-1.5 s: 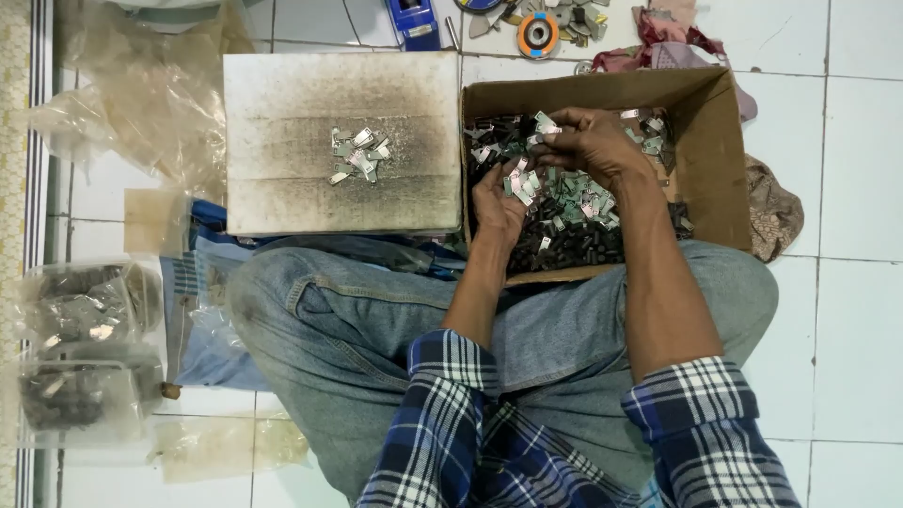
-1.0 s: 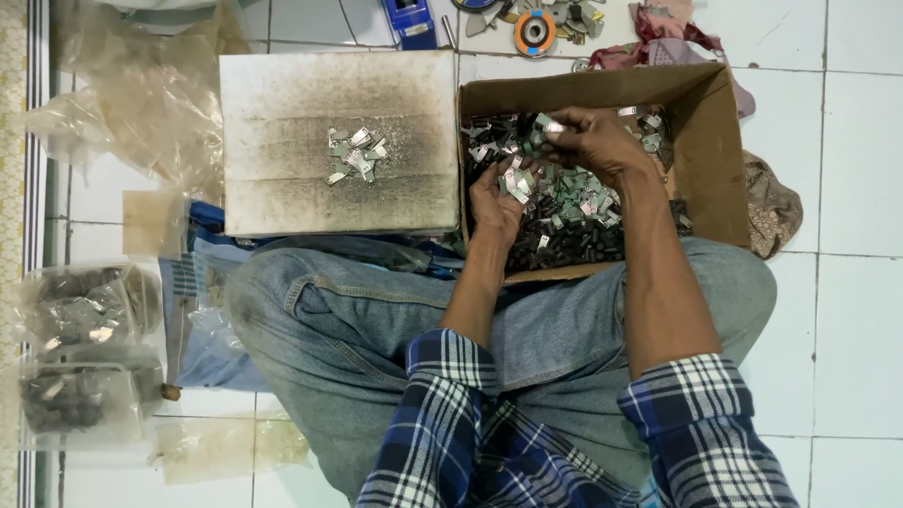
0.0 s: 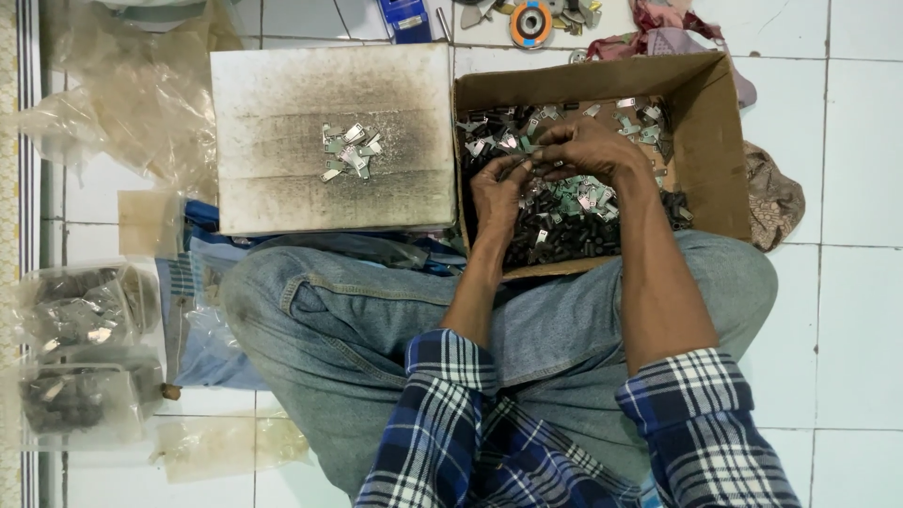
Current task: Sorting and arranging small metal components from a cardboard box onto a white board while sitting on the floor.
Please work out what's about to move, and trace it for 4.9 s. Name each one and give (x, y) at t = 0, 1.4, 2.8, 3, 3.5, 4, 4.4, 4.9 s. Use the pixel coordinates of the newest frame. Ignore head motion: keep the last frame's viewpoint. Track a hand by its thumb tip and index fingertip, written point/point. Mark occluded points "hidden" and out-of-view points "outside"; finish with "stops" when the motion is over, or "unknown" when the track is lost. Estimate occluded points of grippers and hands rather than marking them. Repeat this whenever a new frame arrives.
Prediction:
handful of small silver metal plates: (519, 175) (407, 181) hidden hidden hidden hidden hidden hidden
left hand: (529, 164)/(522, 157) (382, 189)/(386, 156) (364, 159)/(317, 138) (364, 166)/(319, 145) (543, 195)/(555, 164) (538, 197)/(548, 175) (538, 206)/(544, 180) (534, 166)/(541, 148)
right hand: (538, 157)/(537, 152) (423, 170)/(423, 154) (365, 149)/(373, 97) (396, 159)/(390, 109) (587, 149)/(591, 154) (572, 159)/(578, 166) (555, 176)/(568, 165) (548, 173)/(554, 171)

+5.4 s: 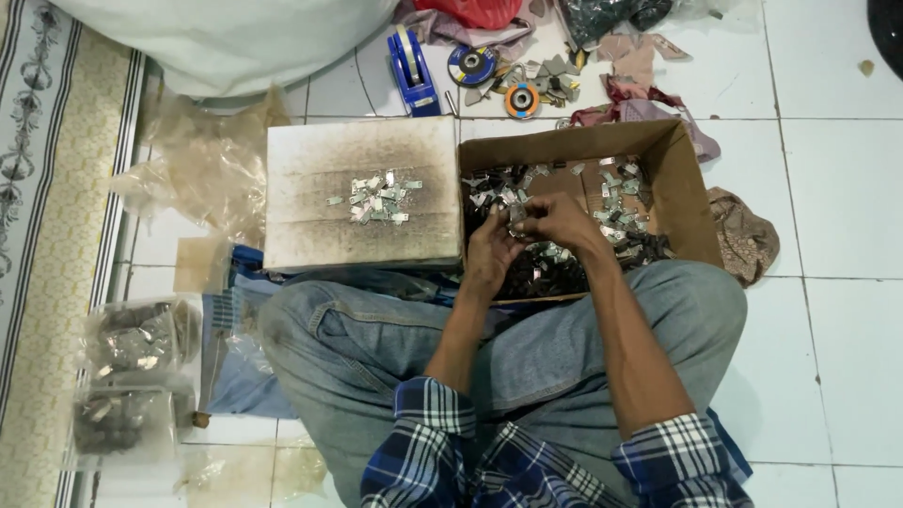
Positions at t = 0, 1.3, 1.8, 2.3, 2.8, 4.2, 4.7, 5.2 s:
left hand: (491, 205)/(515, 207) (491, 219)/(501, 209) (485, 211)/(501, 209) (483, 213)/(500, 210) (486, 217)/(499, 214) (497, 226)/(500, 220) (497, 225)/(500, 219) (509, 216)/(505, 215)
right hand: (518, 228)/(518, 219) (535, 193)/(529, 182) (524, 219)/(522, 208) (519, 230)/(512, 226) (516, 225)/(511, 214) (521, 215)/(535, 203) (516, 213)/(516, 204) (526, 211)/(533, 201)

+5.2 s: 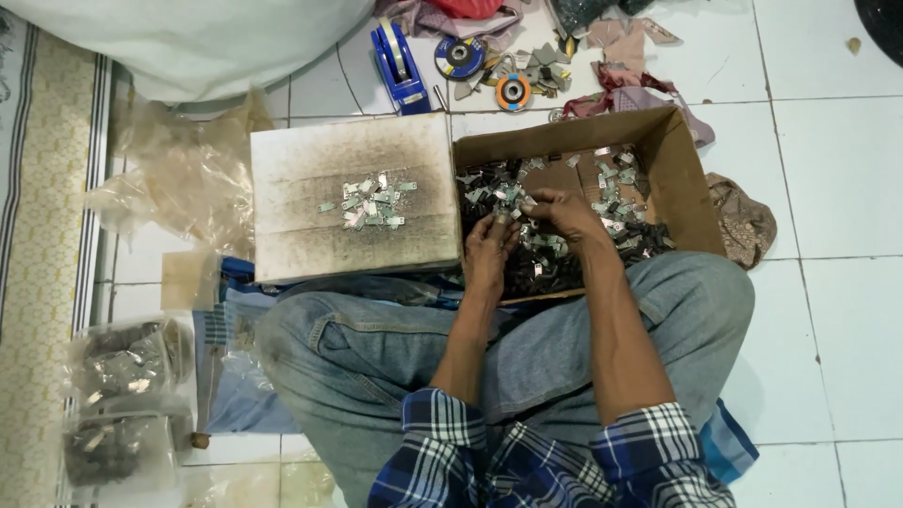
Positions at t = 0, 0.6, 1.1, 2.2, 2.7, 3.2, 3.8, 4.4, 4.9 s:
left hand: (506, 216)/(501, 213) (513, 221)/(505, 218) (509, 213)/(511, 216) (492, 212)/(499, 213) (492, 209)/(500, 204) (482, 206)/(496, 201) (487, 209)/(495, 201) stops
right hand: (523, 209)/(530, 198) (524, 210)/(525, 195) (521, 225)/(515, 199) (533, 208)/(528, 200) (510, 223)/(502, 206) (532, 216)/(530, 203) (515, 226)/(516, 217) (528, 214)/(527, 209) (537, 196)/(537, 189)

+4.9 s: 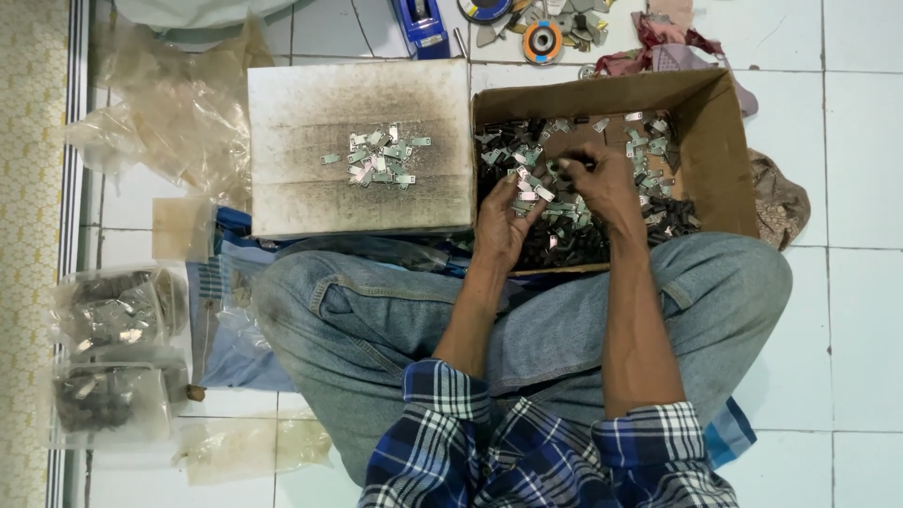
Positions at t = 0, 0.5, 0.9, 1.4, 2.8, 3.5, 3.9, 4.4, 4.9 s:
handful of small silver metal plates: (529, 190) (531, 198) (530, 199) (391, 170) hidden hidden hidden hidden hidden
left hand: (511, 175)/(522, 170) (529, 175)/(523, 174) (530, 182)/(527, 180) (379, 143)/(383, 147) (392, 147)/(394, 122) (406, 170)/(342, 143) (414, 176)/(354, 147) (403, 174)/(356, 146) (406, 171)/(353, 145)
right hand: (559, 165)/(559, 158) (536, 187)/(536, 170) (529, 191)/(529, 176) (404, 147)/(397, 149) (414, 150)/(408, 141) (488, 138)/(492, 135) (451, 190)/(453, 179) (413, 196)/(397, 169) (459, 194)/(448, 177)

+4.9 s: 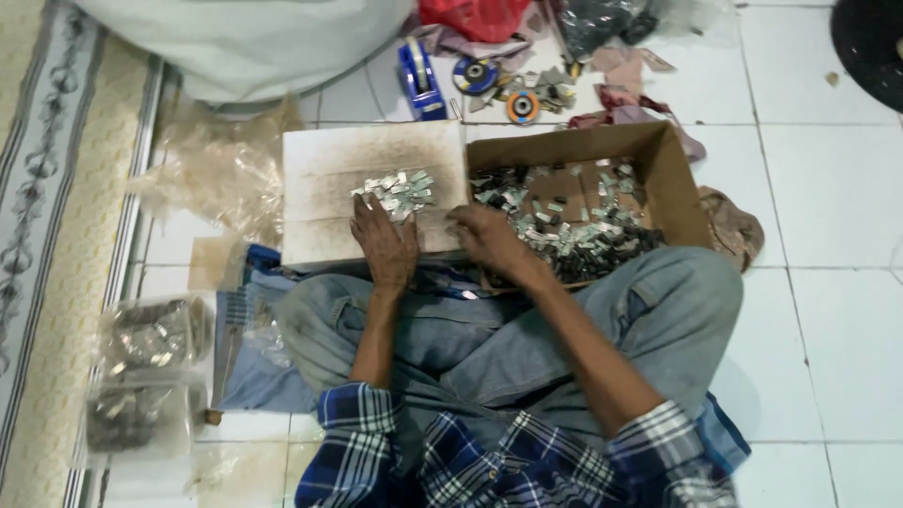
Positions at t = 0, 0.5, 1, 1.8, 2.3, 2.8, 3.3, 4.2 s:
left hand: (414, 216)/(371, 194) (522, 252)/(532, 240) (526, 269)/(529, 253) (533, 215)/(533, 216) (518, 219)/(525, 219) (530, 226)/(524, 226) (523, 221)/(521, 222) (534, 224)/(527, 222)
right hand: (459, 231)/(450, 217) (583, 209)/(589, 208) (576, 232)/(578, 236) (545, 227)/(541, 219) (541, 230)/(537, 225) (538, 231)/(534, 231) (535, 219)/(533, 221) (537, 213)/(530, 214)

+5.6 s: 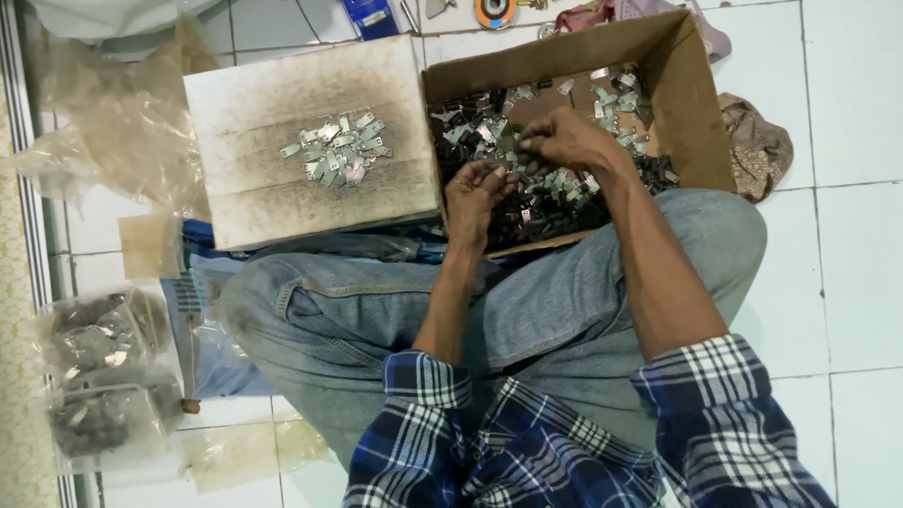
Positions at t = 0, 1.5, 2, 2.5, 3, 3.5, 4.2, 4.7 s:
right hand: (526, 144)/(520, 146) (535, 166)/(540, 158) (523, 162)/(525, 154) (529, 163)/(530, 155) (548, 185)/(552, 165) (539, 203)/(545, 188) (529, 155)/(528, 153) (524, 171)/(525, 165)

